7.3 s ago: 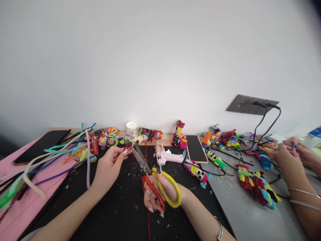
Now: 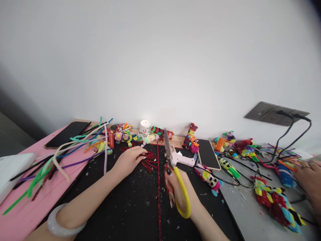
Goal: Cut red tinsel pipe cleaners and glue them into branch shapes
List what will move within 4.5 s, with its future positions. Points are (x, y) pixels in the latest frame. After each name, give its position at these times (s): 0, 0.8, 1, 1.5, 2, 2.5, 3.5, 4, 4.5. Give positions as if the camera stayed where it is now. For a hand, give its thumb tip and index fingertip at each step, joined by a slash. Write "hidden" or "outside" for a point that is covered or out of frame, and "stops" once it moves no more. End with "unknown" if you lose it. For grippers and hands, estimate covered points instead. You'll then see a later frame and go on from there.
scissors with red and yellow handles: (173, 174) (141, 196) (142, 197) (125, 196) (107, 195) (114, 195) stops
long red tinsel pipe cleaner: (159, 186) (159, 186) (159, 186) (159, 186) (159, 186) (158, 179) (190, 185) (191, 185) (190, 180)
bunch of short red tinsel pieces: (149, 161) (148, 162) (149, 161) (149, 160) (149, 160) (149, 160) (148, 160) (145, 149) (143, 149)
left hand: (145, 155)/(148, 154) (144, 152)/(146, 153) (144, 156)/(148, 156) (145, 151)/(149, 148) (129, 136)/(132, 137) (138, 152)/(141, 150) (146, 167)/(143, 167) (147, 152)/(147, 150) (146, 152)/(145, 151)
right hand: (161, 175)/(161, 187) (143, 207)/(149, 201) (145, 207)/(149, 200) unknown

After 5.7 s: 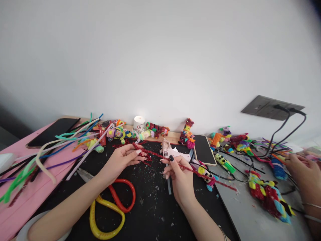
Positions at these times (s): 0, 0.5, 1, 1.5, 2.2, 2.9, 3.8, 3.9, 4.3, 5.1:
long red tinsel pipe cleaner: (184, 167) (185, 167) (185, 167) (184, 168) (185, 189) (183, 189) (184, 191) (184, 192) (186, 194) (200, 189)
bunch of short red tinsel pieces: (136, 148) (137, 147) (136, 146) (136, 145) (147, 160) (150, 162) (150, 165) (150, 166) (152, 169) (150, 165)
left hand: (141, 150)/(142, 148) (142, 151)/(141, 152) (140, 148)/(140, 151) (139, 147)/(139, 151) (151, 161)/(147, 170) (154, 165)/(152, 171) (151, 165)/(152, 160) (151, 165)/(150, 162) (151, 164)/(147, 168) (151, 160)/(148, 164)
right hand: (171, 157)/(172, 163) (171, 157)/(172, 164) (169, 158)/(170, 165) (166, 159)/(168, 166) (157, 172)/(156, 162) (161, 168)/(153, 162) (158, 169)/(151, 167) (159, 169)/(151, 168) (158, 170)/(151, 169) (160, 167)/(156, 165)

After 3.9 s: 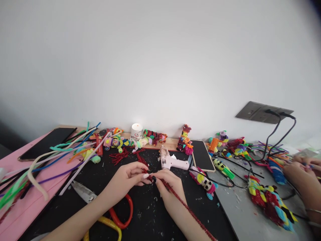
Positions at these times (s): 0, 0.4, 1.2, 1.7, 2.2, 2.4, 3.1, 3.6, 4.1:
long red tinsel pipe cleaner: (183, 203) (185, 205) (198, 199) (188, 200) (190, 200) (194, 202) (196, 171) (196, 173) (189, 170)
bunch of short red tinsel pieces: (148, 175) (149, 179) (147, 175) (145, 175) (145, 175) (147, 174) (150, 174) (146, 173) (144, 167)
left hand: (149, 175)/(148, 171) (149, 174)/(144, 178) (149, 169)/(146, 173) (148, 168)/(147, 174) (148, 167)/(146, 175) (149, 169)/(147, 174) (151, 174)/(151, 174) (148, 168)/(146, 171) (143, 167)/(141, 166)
right hand: (156, 178)/(148, 177) (156, 180)/(149, 179) (158, 177)/(154, 174) (156, 179)/(151, 179) (157, 179)/(152, 177) (157, 179)/(152, 176) (158, 174)/(157, 174) stops

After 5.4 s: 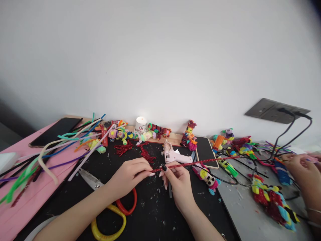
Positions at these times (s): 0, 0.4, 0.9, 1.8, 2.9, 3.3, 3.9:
long red tinsel pipe cleaner: (185, 165) (197, 167) (197, 165) (194, 190) (186, 198) (185, 199) (184, 202)
left hand: (151, 171)/(153, 176) (145, 159)/(147, 157) (145, 157)/(145, 153) (151, 162)/(152, 159) (152, 164)/(156, 164) (152, 164)/(154, 161) (152, 163)/(154, 160)
right hand: (163, 166)/(161, 170) (172, 161)/(171, 166) (171, 161)/(169, 166) (168, 167)/(162, 162) unknown

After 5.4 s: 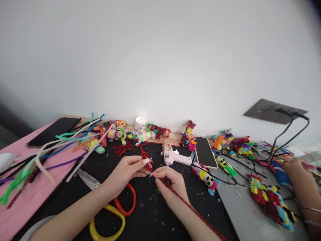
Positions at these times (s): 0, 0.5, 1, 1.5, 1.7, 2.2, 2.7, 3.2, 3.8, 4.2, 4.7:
long red tinsel pipe cleaner: (186, 202) (186, 202) (186, 202) (194, 200) (193, 200) (193, 204) (193, 204) (193, 204) (193, 204) (193, 203) (182, 166)
bunch of short red tinsel pieces: (147, 161) (146, 161) (146, 160) (145, 160) (146, 160) (146, 161) (145, 160) (145, 159) (145, 160) (145, 161) (150, 179)
left hand: (151, 160)/(150, 165) (151, 162)/(153, 164) (152, 166)/(154, 162) (151, 164)/(152, 161) (151, 164)/(153, 160) (152, 166)/(154, 160) (152, 166)/(154, 160) (151, 163)/(154, 160) (153, 165)/(154, 160) (152, 166)/(154, 161) (155, 193)/(159, 158)
right hand: (158, 179)/(153, 180) (158, 179)/(152, 180) (158, 179)/(152, 180) (156, 177)/(153, 172) (156, 176)/(154, 179) (154, 177)/(153, 183) (154, 178)/(153, 184) (154, 177)/(153, 185) (154, 178)/(153, 186) (153, 179)/(153, 186) (159, 173)/(158, 188)

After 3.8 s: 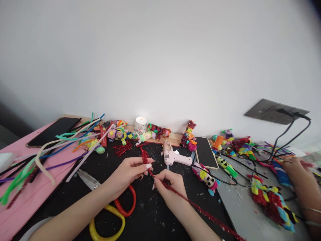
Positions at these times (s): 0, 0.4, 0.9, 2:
long red tinsel pipe cleaner: (193, 204) (193, 204) (182, 166) (184, 162)
bunch of short red tinsel pieces: (145, 160) (145, 161) (150, 180) (145, 154)
left hand: (153, 165)/(154, 161) (152, 167)/(154, 161) (155, 194)/(159, 158) (144, 157)/(145, 150)
right hand: (154, 178)/(153, 186) (154, 179)/(153, 186) (160, 174)/(158, 189) (169, 167)/(169, 179)

